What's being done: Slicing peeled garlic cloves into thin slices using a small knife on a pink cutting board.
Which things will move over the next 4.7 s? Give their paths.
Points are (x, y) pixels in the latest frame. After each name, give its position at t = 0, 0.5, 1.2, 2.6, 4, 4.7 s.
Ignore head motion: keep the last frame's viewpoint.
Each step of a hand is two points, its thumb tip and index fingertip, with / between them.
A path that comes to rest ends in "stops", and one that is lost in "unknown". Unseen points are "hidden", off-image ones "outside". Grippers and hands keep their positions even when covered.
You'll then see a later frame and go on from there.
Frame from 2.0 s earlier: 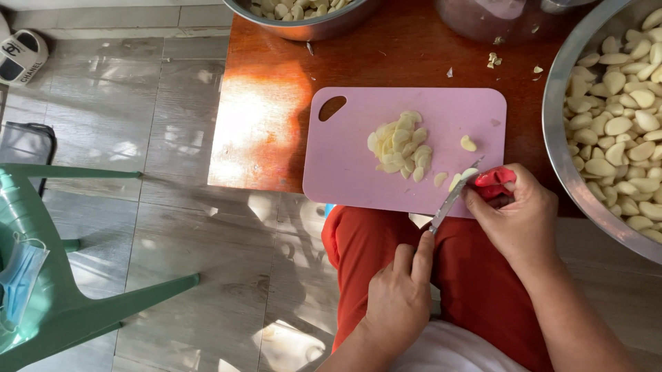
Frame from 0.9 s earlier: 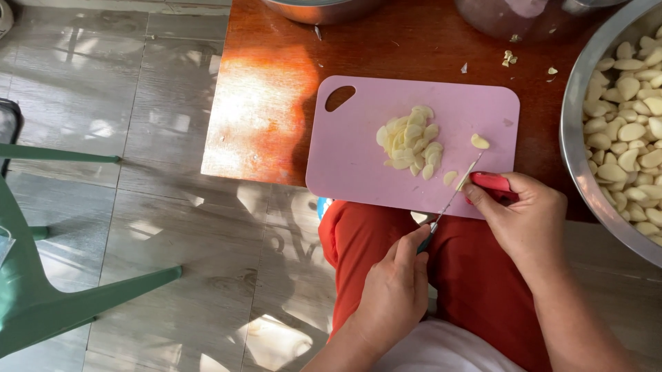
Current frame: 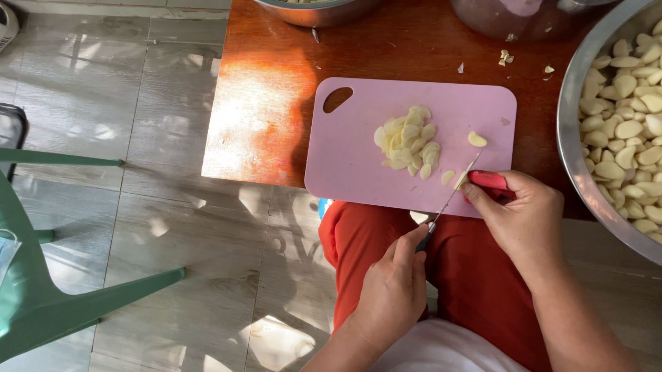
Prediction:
small knife: (441, 210) (441, 210) (440, 210) (441, 203) (444, 205) (448, 198)
left hand: (419, 256)/(424, 229) (419, 256)/(422, 229) (417, 254)/(424, 227) (412, 251)/(419, 227) (418, 253)/(423, 227) (425, 241)/(432, 217)

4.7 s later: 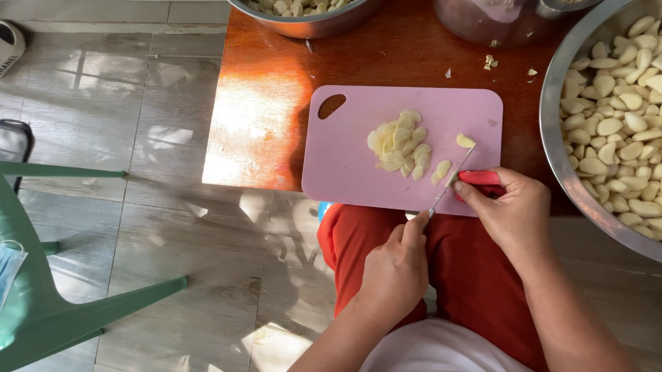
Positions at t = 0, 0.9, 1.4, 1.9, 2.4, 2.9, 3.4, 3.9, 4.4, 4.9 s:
left hand: (419, 240)/(424, 217) (411, 245)/(416, 220) (411, 256)/(416, 231) (413, 252)/(417, 227) (418, 243)/(422, 217) (409, 256)/(412, 232) (408, 246)/(410, 221) (412, 254)/(416, 228) stops

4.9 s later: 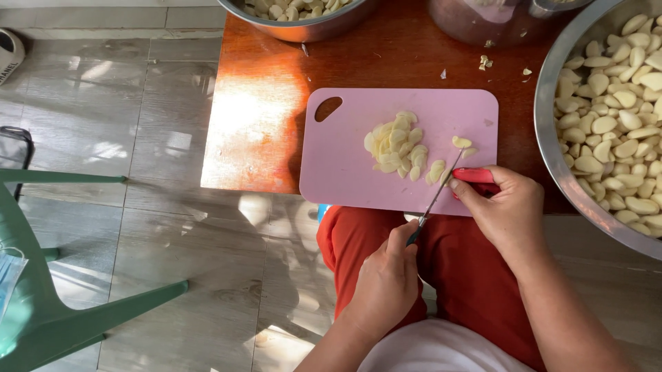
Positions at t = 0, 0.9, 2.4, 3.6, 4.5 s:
small knife: (431, 203) (433, 204) (406, 195) (421, 202) (428, 201)
garlic clove piece: (448, 179) (448, 180) (452, 148) (439, 177) (442, 177)
curved peeled garlic clove: (461, 143) (461, 143) (462, 108) stops
left hand: (410, 250)/(414, 226) (410, 258)/(412, 234) (387, 251)/(388, 227) (406, 253)/(405, 226) (397, 264)/(410, 226)
right hand: (452, 183)/(459, 173) (452, 183)/(456, 173) (467, 112)/(451, 106) (442, 186)/(451, 176) (446, 182)/(455, 178)

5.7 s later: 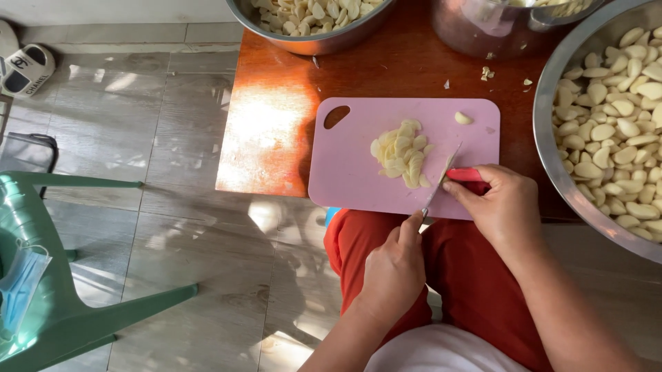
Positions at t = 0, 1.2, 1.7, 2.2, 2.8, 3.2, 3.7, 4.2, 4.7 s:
left hand: (415, 240)/(418, 216) (407, 245)/(410, 220) (410, 244)/(412, 219) (405, 250)/(409, 224) (405, 251)/(409, 225) (411, 243)/(413, 218) (406, 251)/(409, 224) (405, 243)/(413, 213) (413, 238)/(415, 213)

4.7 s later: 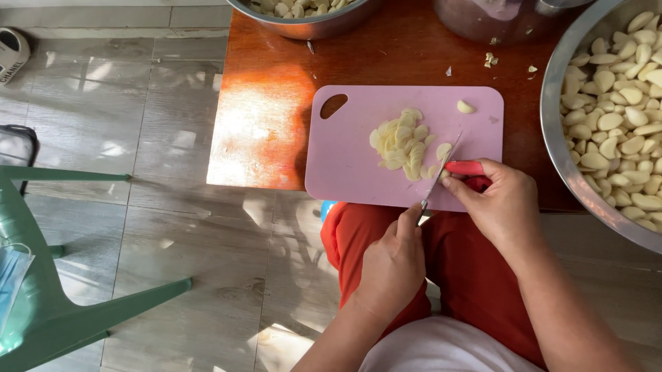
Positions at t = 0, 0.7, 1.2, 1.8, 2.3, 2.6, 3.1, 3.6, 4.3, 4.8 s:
left hand: (416, 233)/(418, 207) (411, 242)/(415, 216) (412, 241)/(414, 215) (413, 246)/(414, 220) (413, 245)/(414, 219) (411, 244)/(414, 219) (418, 230)/(422, 208) (411, 243)/(413, 219) (409, 245)/(413, 224) (418, 233)/(420, 209)

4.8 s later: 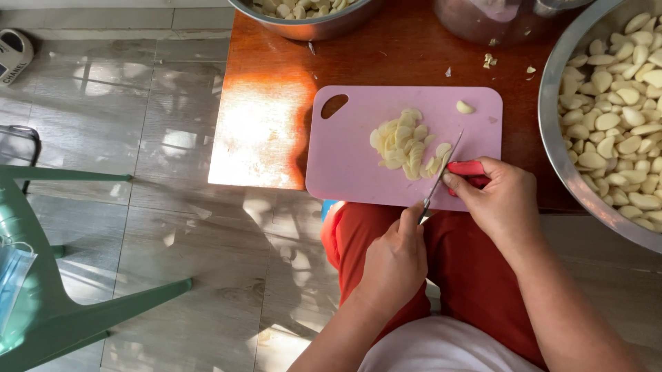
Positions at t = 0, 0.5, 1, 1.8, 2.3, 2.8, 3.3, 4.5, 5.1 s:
left hand: (418, 231)/(420, 208) (410, 238)/(412, 213) (411, 243)/(413, 219) (418, 229)/(422, 206) (408, 243)/(409, 219) (409, 249)/(411, 224) (408, 248)/(410, 224) (409, 238)/(414, 215) (407, 246)/(409, 224)

